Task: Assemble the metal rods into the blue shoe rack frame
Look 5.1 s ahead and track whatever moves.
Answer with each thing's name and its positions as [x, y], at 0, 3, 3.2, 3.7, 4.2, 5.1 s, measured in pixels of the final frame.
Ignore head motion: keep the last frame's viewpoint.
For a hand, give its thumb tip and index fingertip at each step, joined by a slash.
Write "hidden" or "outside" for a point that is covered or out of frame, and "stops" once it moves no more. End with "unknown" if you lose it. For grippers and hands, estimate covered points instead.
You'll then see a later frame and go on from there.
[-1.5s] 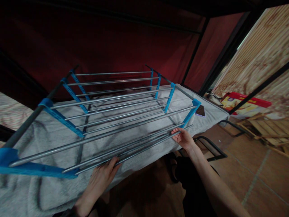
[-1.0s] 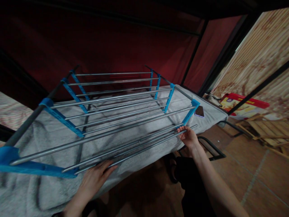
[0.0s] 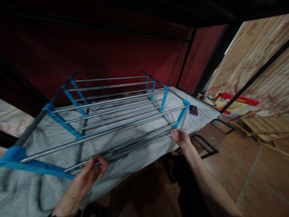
loose silver metal rod: [142, 145] [133, 153] [133, 153] [137, 149] [139, 149] [141, 151]
left hand: [95, 157]/[103, 165] [113, 158]/[116, 159] [114, 158]/[118, 160] [100, 162]/[103, 160] [104, 164]/[107, 160] [99, 167]/[98, 171]

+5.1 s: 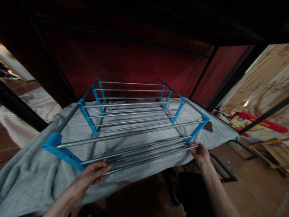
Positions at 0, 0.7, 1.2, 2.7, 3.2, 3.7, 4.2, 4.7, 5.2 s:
loose silver metal rod: [151, 159] [153, 159] [150, 158] [150, 159] [146, 162] [125, 170] [128, 156] [177, 148] [183, 146]
left hand: [112, 166]/[108, 170] [117, 171]/[114, 173] [122, 171]/[118, 174] [132, 170]/[134, 166] [135, 171]/[139, 164] [129, 172]/[139, 165] [140, 179]/[152, 172] [145, 181]/[151, 171] [142, 175]/[147, 167]
right hand: [197, 144]/[199, 144] [194, 143]/[195, 142] [186, 143]/[187, 141] [169, 156]/[165, 151] [162, 161]/[157, 161] [159, 171]/[154, 163] [157, 169]/[155, 166] [173, 154]/[173, 151] [178, 149]/[177, 147]

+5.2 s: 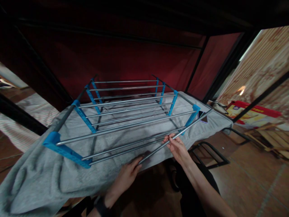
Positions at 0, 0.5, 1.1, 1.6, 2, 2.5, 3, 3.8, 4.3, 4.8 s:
loose silver metal rod: [176, 136] [155, 146] [147, 148] [145, 149] [146, 149] [147, 149] [145, 149] [141, 151] [139, 154] [140, 153]
left hand: [140, 166]/[144, 158] [127, 160]/[129, 156] [124, 159]/[125, 154] [123, 160]/[125, 158] [123, 160]/[125, 157] [123, 161]/[124, 158] [124, 161]/[125, 159] [125, 161]/[127, 158] stops
right hand: [171, 139]/[170, 137] [179, 135]/[179, 135] [183, 136]/[182, 134] [179, 137]/[179, 135] [181, 137]/[182, 135] [182, 136]/[182, 135] [181, 136]/[181, 135] [172, 141]/[173, 138] [170, 142]/[171, 140] [170, 141]/[171, 139]

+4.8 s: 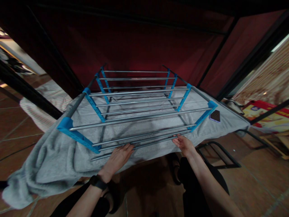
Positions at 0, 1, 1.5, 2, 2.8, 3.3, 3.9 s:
loose silver metal rod: [145, 145] [147, 144] [149, 144] [152, 142] [157, 141] stops
left hand: [132, 151]/[134, 149] [131, 151]/[132, 149] [130, 151]/[130, 149] [131, 150]/[130, 149] [123, 152]/[122, 148] [118, 151]/[115, 149] [109, 142]/[107, 144]
right hand: [177, 137]/[179, 135] [180, 136]/[181, 135] [184, 135]/[184, 134] [192, 132]/[192, 131] [208, 133]/[206, 130] [210, 129]/[208, 128] [210, 129]/[208, 128]

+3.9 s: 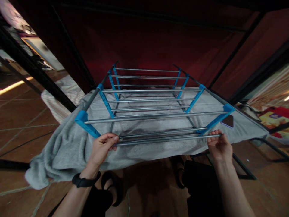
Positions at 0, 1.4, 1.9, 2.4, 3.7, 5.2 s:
loose silver metal rod: [166, 140] [158, 138] [163, 139] [164, 139] [161, 140] [165, 140]
left hand: [118, 138]/[117, 140] [117, 133]/[115, 134] [122, 141]/[119, 138] [120, 142]/[117, 140] [103, 155]/[111, 149] [114, 154]/[120, 151]

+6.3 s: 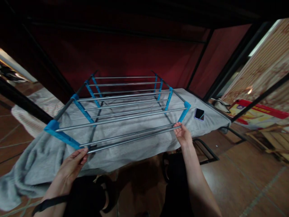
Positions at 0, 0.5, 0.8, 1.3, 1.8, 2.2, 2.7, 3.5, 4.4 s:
left hand: [89, 151]/[86, 150] [82, 149]/[87, 148] [84, 147]/[88, 144] [78, 146]/[82, 141] [82, 142]/[83, 141] [82, 140]/[84, 139] [79, 145]/[84, 143] [85, 146]/[85, 147] [94, 143]/[95, 149]
right hand: [181, 125]/[180, 123] [185, 125]/[182, 123] [186, 125]/[184, 123] [186, 125]/[185, 124] [188, 126]/[187, 123] [188, 125]/[187, 125] [184, 123]/[184, 122] [181, 123]/[183, 122] [175, 127]/[176, 126]

